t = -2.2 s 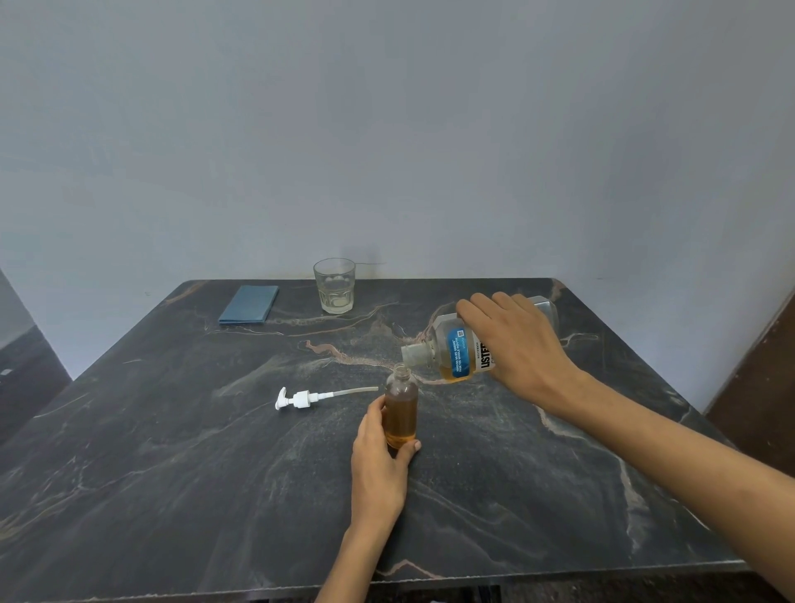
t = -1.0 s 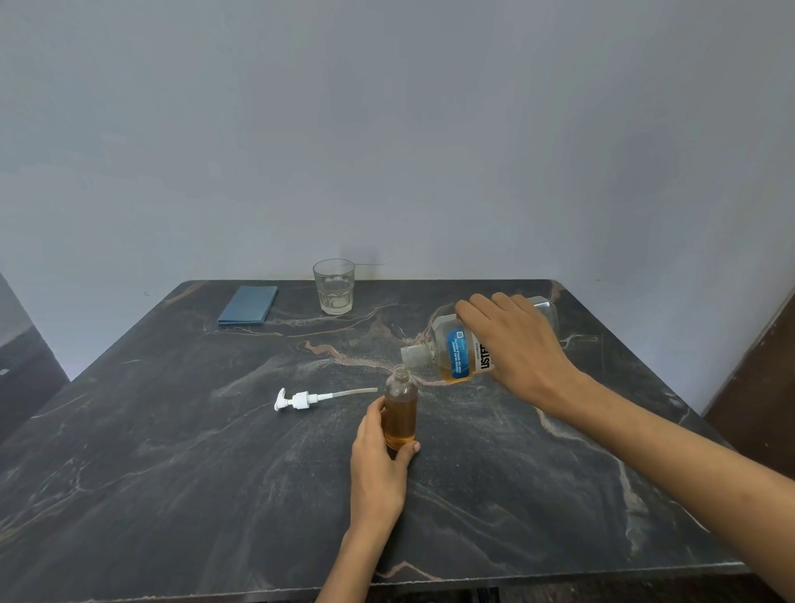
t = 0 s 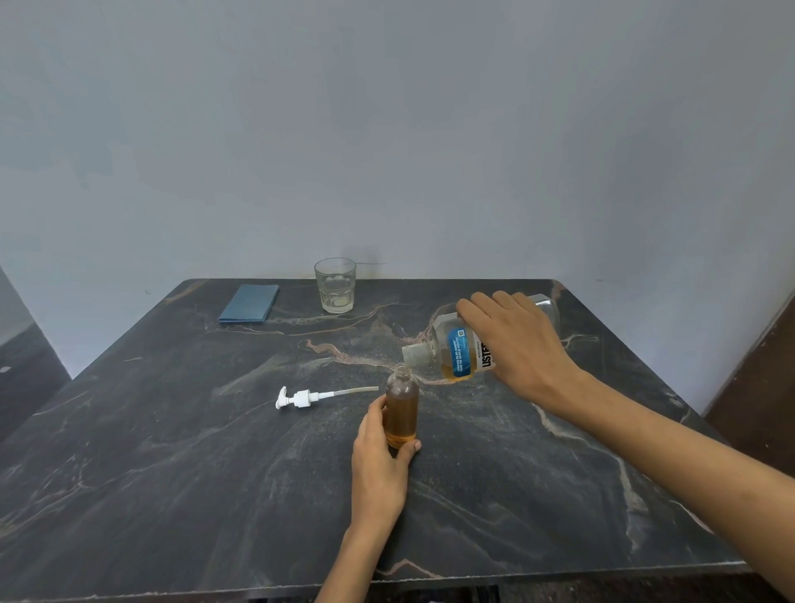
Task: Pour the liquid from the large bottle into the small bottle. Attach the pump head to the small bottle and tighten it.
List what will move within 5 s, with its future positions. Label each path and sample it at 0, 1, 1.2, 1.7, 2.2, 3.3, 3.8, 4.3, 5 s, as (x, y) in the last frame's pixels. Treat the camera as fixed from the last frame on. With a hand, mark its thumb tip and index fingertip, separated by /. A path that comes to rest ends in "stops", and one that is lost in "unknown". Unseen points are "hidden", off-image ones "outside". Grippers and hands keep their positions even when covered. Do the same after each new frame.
large Listerine mouthwash bottle: (482, 339) (485, 369) (510, 379) (554, 387) stops
white pump head with tube: (306, 398) (306, 398) (306, 398) (306, 398) (306, 398) (306, 398) (306, 398) (320, 384) (412, 313)
left hand: (418, 441)/(392, 393) (418, 442)/(395, 395) (419, 441)/(394, 395) (420, 442)/(393, 395) (419, 442)/(392, 394) (408, 441)/(385, 393) stops
right hand: (478, 345)/(455, 308) (474, 396)/(488, 348) (479, 403)/(511, 362) (508, 396)/(560, 368) (504, 402)/(586, 349) (415, 334)/(422, 318) (345, 393)/(340, 371) (364, 383)/(359, 390) (391, 360)/(399, 330)

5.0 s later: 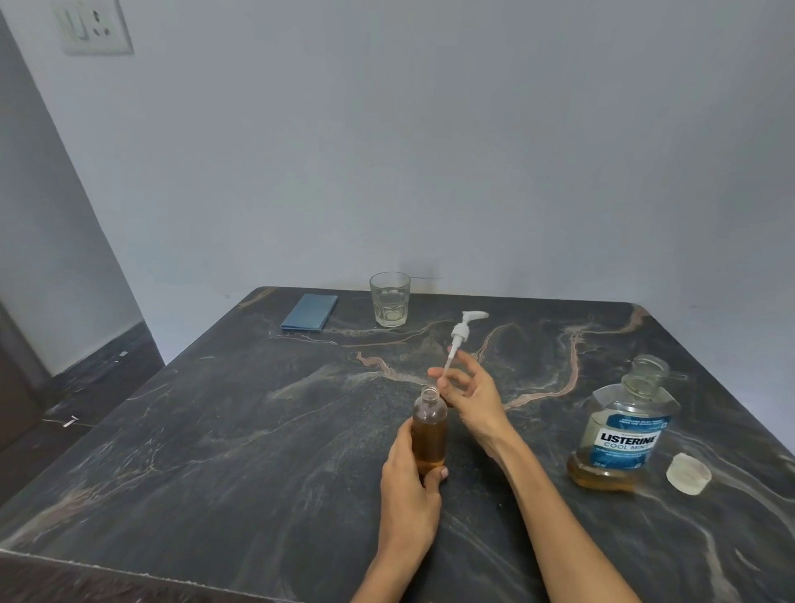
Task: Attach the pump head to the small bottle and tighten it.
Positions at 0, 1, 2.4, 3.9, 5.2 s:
white pump head with tube: (460, 334) (465, 306) (434, 379) (428, 387) (430, 391)
right hand: (435, 382)/(447, 351) (442, 344)/(442, 314) (421, 398)/(416, 391) (422, 398)/(414, 381) (420, 411)/(429, 377)

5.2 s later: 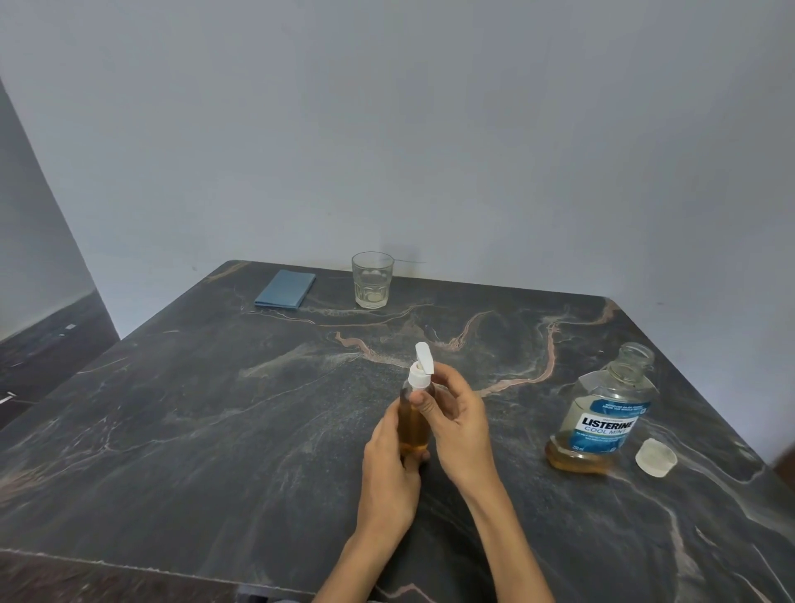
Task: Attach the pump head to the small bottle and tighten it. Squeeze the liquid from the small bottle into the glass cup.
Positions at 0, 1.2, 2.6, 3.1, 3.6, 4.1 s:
small clear bottle: (414, 420) (413, 422) (414, 417) (414, 398) (414, 389) (414, 384)
white pump head with tube: (420, 372) (420, 366) (420, 364) (420, 352) stops
left hand: (415, 450)/(413, 395) (423, 448)/(425, 402) (413, 441)/(420, 410) (377, 438)/(367, 404) (369, 315)/(335, 281) (396, 284)/(341, 263)
right hand: (407, 392)/(418, 358) (411, 365)/(418, 360) (392, 374)/(420, 355) (381, 384)/(403, 367) (377, 382)/(405, 356) (381, 372)/(401, 382)

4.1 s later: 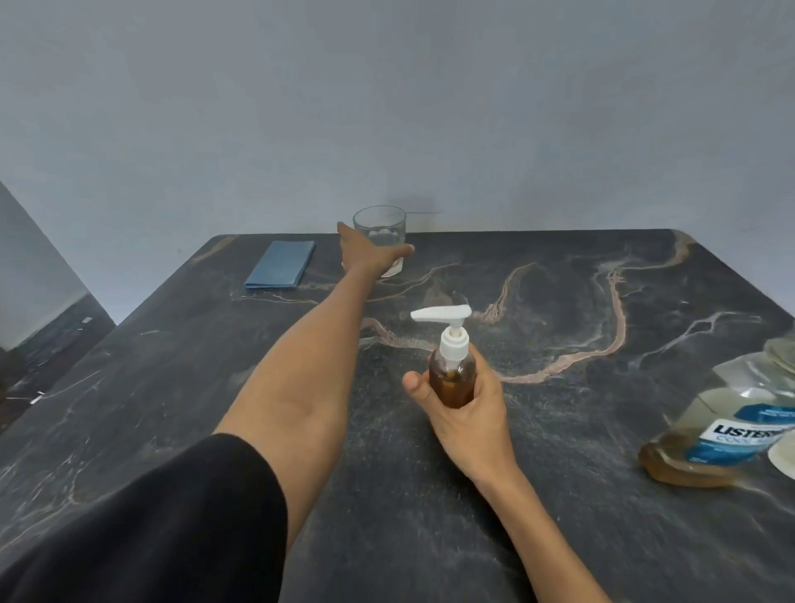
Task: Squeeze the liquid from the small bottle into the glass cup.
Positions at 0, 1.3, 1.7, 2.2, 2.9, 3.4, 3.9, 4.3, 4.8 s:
small clear bottle: (452, 385) (462, 395) (461, 392) (460, 393) (459, 393) (454, 409) (403, 474) (371, 474) (392, 464)
white pump head with tube: (453, 338) (473, 337) (468, 335) (469, 336) (474, 334) (471, 347) (393, 379) (339, 398) (330, 393)
clear glass cup: (381, 241) (218, 521) (229, 500) (233, 480) (222, 463) (232, 462) (228, 457) (230, 460) (234, 457)
left hand: (411, 244)/(341, 225) (332, 497)/(254, 402) (328, 456)/(249, 396) (331, 443)/(254, 394) (336, 442)/(260, 385) (344, 456)/(269, 388) (342, 457)/(275, 389) stops
right hand: (405, 376)/(434, 380) (420, 366)/(445, 375) (419, 369)/(441, 376) (421, 365)/(443, 370) (419, 364)/(440, 372) (422, 374)/(482, 316) (380, 437)/(395, 312) (356, 449)/(301, 354) (366, 428)/(312, 331)

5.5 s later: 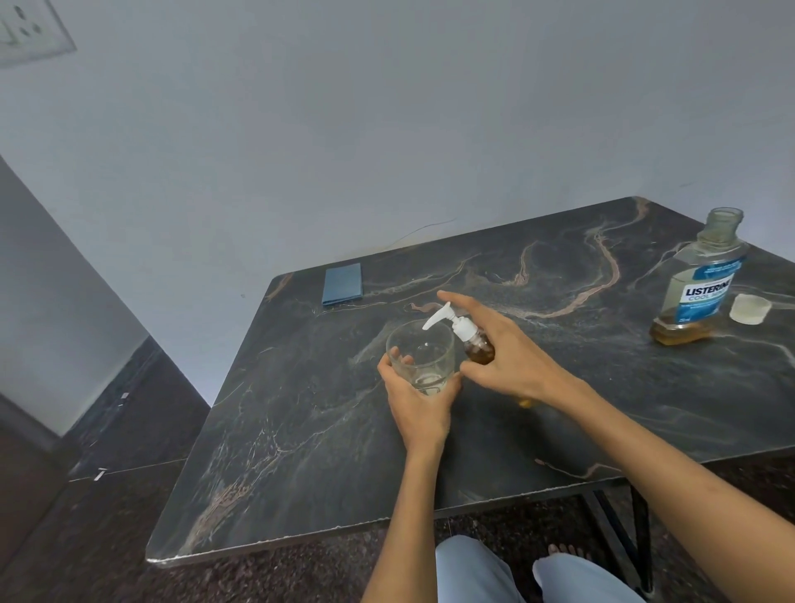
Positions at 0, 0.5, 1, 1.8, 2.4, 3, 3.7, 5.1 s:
right hand: (465, 361)/(439, 289) (465, 361)/(437, 319) (464, 366)/(437, 311) (465, 358)/(443, 314) (464, 363)/(440, 319) (466, 361)/(445, 310) (467, 359)/(447, 310) (469, 362)/(453, 315)

